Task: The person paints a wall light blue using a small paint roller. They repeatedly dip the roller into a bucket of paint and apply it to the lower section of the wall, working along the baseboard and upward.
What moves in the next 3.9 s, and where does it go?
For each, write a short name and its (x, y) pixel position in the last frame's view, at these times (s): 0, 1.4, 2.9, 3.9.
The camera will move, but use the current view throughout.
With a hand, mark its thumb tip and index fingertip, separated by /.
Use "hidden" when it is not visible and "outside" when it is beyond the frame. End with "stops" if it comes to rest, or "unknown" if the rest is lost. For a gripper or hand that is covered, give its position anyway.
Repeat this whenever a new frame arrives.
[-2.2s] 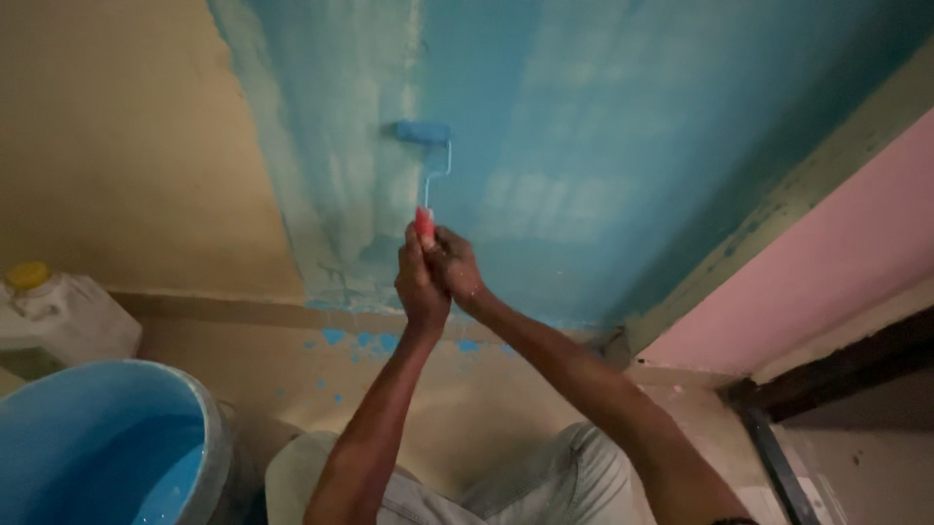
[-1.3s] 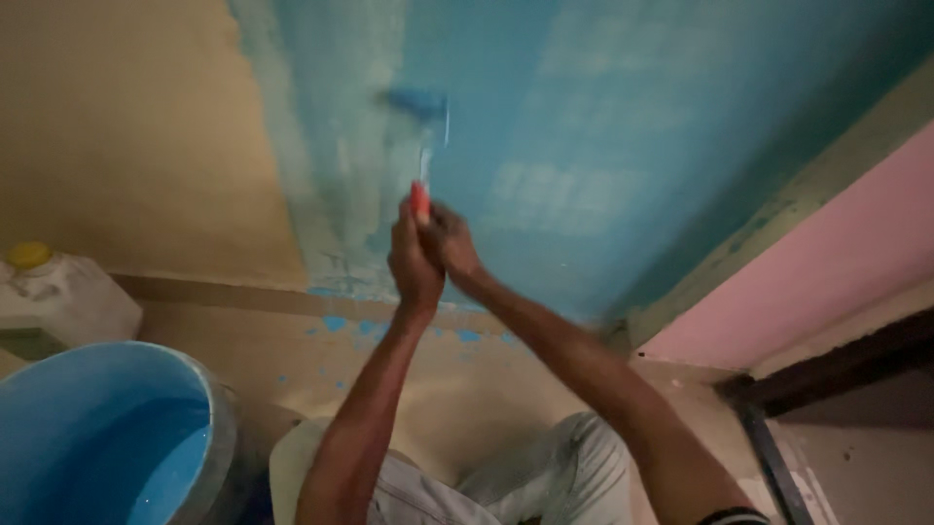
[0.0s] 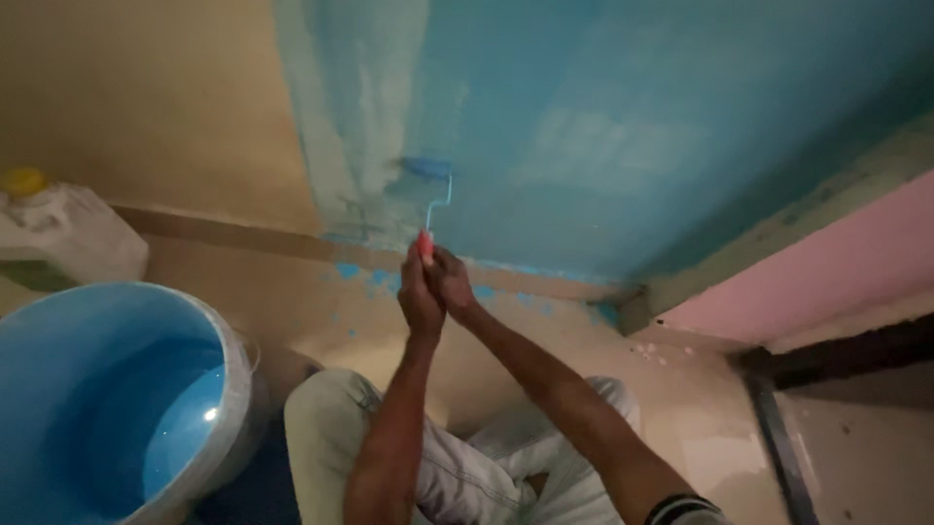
small paint roller with red handle: (433, 206) (470, 240) (501, 229) (517, 249)
left hand: (431, 251)/(415, 227) (464, 283)/(459, 260) (497, 278)/(489, 256) (502, 287)/(508, 273)
right hand: (419, 244)/(413, 236) (456, 278)/(450, 275) (491, 270)/(483, 264) (511, 286)/(500, 282)

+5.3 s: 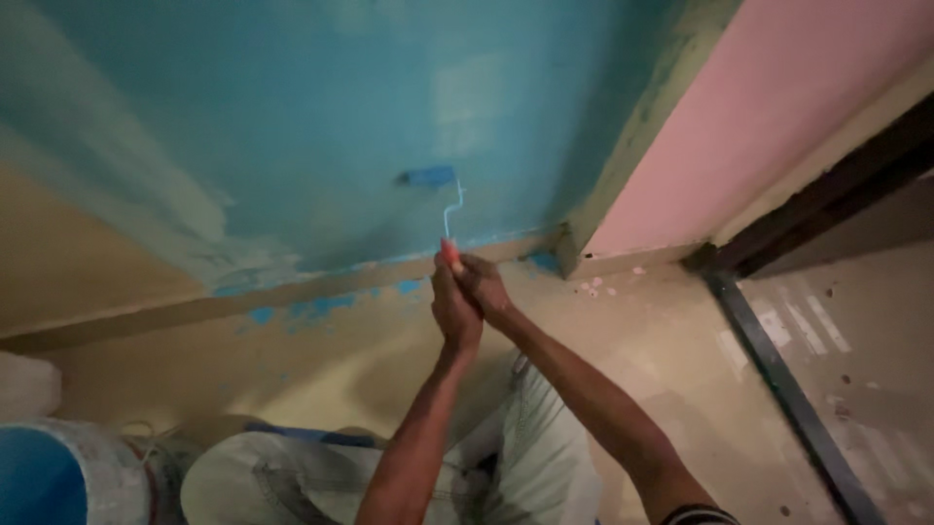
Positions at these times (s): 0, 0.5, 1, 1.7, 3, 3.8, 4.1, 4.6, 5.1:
small paint roller with red handle: (448, 213) (464, 138) (482, 120) (508, 98) (534, 98) outside (494, 107) (458, 19) outside
left hand: (452, 263)/(448, 240) (476, 215)/(470, 191) (490, 202)/(481, 174) (521, 188)/(498, 161) (549, 172)/(528, 143) (542, 68)/(505, 33) (523, 169)/(498, 138) (495, 124)/(461, 86) (470, 65)/(432, 25)
right hand: (453, 257)/(444, 255) (476, 206)/(466, 206) (491, 195)/(480, 194) (518, 180)/(505, 176) (543, 164)/(531, 161) (520, 58)/(512, 70) (503, 164)/(492, 168) (473, 115)/(462, 127) (455, 51)/(443, 67)

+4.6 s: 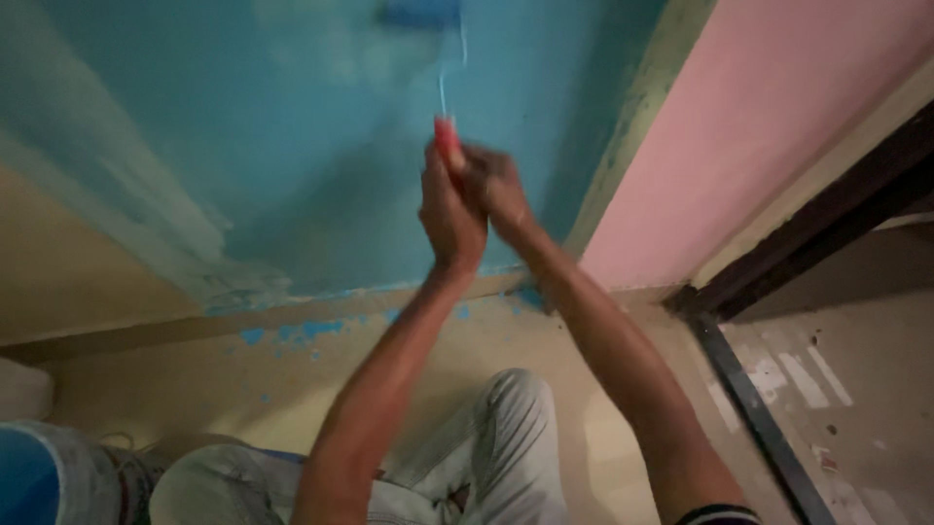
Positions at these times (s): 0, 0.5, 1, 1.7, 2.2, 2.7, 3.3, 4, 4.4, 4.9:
small paint roller with red handle: (442, 76) (416, 30) (401, 53) (363, 26) (338, 38) (336, 95) (339, 173) outside outside outside
large bucket of blue paint: (55, 478) (55, 478) (55, 478) (55, 478) (55, 478) (55, 478) (55, 478) outside outside outside
left hand: (472, 166)/(442, 132) (449, 115)/(416, 80) (430, 140)/(403, 108) (396, 114)/(366, 79) (374, 128)/(342, 97) (358, 173)/(340, 142) (330, 243)/(325, 213) outside outside outside
right hand: (454, 157)/(446, 167) (438, 102)/(429, 115) (419, 132)/(412, 147) (388, 101)/(384, 120) (364, 120)/(364, 136) (359, 171)/(354, 170) (365, 233)/(358, 232) (78, 485)/(92, 436) outside/(71, 486) outside

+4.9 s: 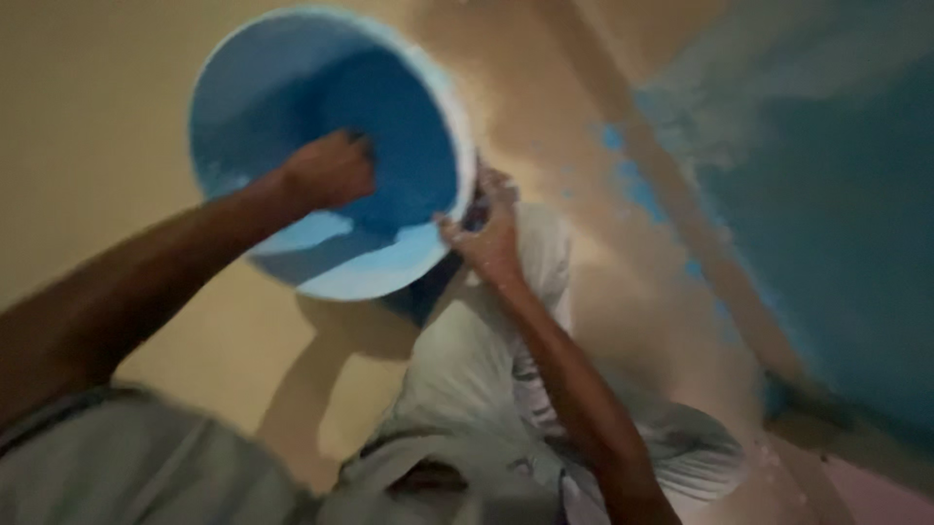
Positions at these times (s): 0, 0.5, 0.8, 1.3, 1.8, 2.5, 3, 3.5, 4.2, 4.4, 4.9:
small paint roller with red handle: (368, 197) (339, 123) (358, 47) outside outside (888, 73) (706, 173) (668, 193) (720, 181) (691, 199) (842, 106)
large bucket of blue paint: (336, 156) (380, 103) (402, 67) (452, 83) stops
left hand: (346, 178)/(342, 171) (309, 113)/(332, 117) (368, 59)/(381, 52) outside unknown
right hand: (436, 217)/(468, 161) (473, 136)/(491, 96) (484, 112)/(490, 114) outside unknown

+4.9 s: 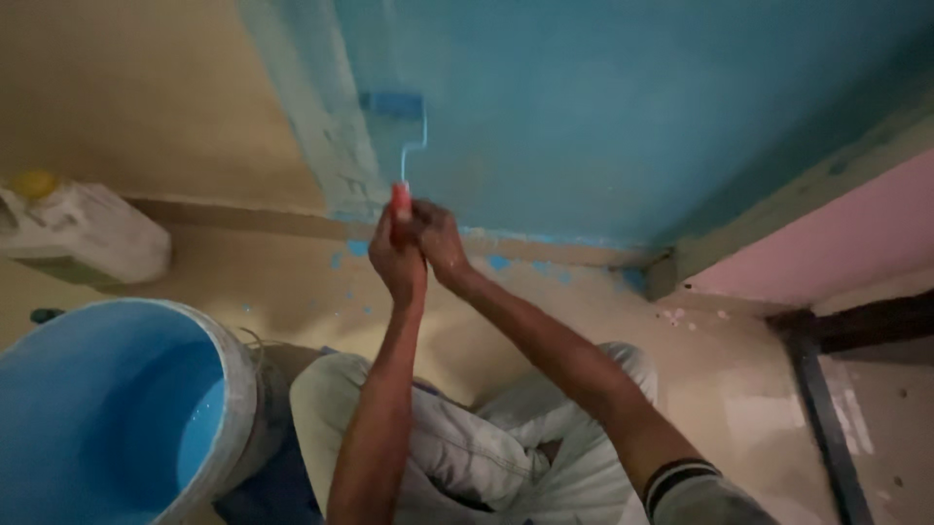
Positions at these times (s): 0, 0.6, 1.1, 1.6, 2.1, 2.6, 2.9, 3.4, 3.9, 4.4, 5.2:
small paint roller with red handle: (406, 150) outside (399, 93) outside (377, 54) outside outside outside outside (339, 52) outside
left hand: (408, 212)/(401, 196) (394, 86)/(391, 64) (395, 155)/(388, 132) outside (376, 121)/(367, 92) outside outside outside (350, 68)/(329, 34) (343, 129)/(331, 102) (284, 6)/outside
right hand: (403, 218)/(399, 218) (398, 88)/(393, 80) (401, 162)/(401, 153) outside (377, 129)/(375, 118) outside outside outside (344, 64)/(348, 68) (351, 133)/(350, 125) (288, 10)/(291, 8)

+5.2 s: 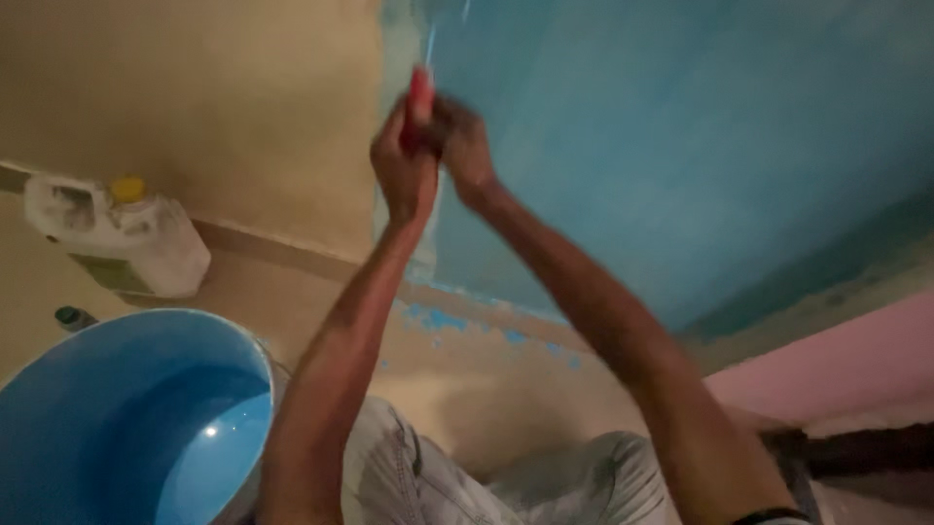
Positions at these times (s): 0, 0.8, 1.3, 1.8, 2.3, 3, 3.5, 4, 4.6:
small paint roller with red handle: (429, 47) (410, 99) (400, 126) (402, 157) (403, 187) (420, 217) (433, 240) (444, 144) (445, 231)
left hand: (426, 107)/(421, 82) outside (396, 177)/(389, 154) outside (399, 226)/(392, 208) outside (431, 269)/(427, 260) (438, 195)/(435, 176) (442, 259)/(436, 244)
right hand: (421, 108)/(416, 106) outside (390, 181)/(390, 178) outside (387, 229)/(384, 224) outside (420, 279)/(418, 276) (436, 202)/(436, 185) (435, 273)/(433, 261)

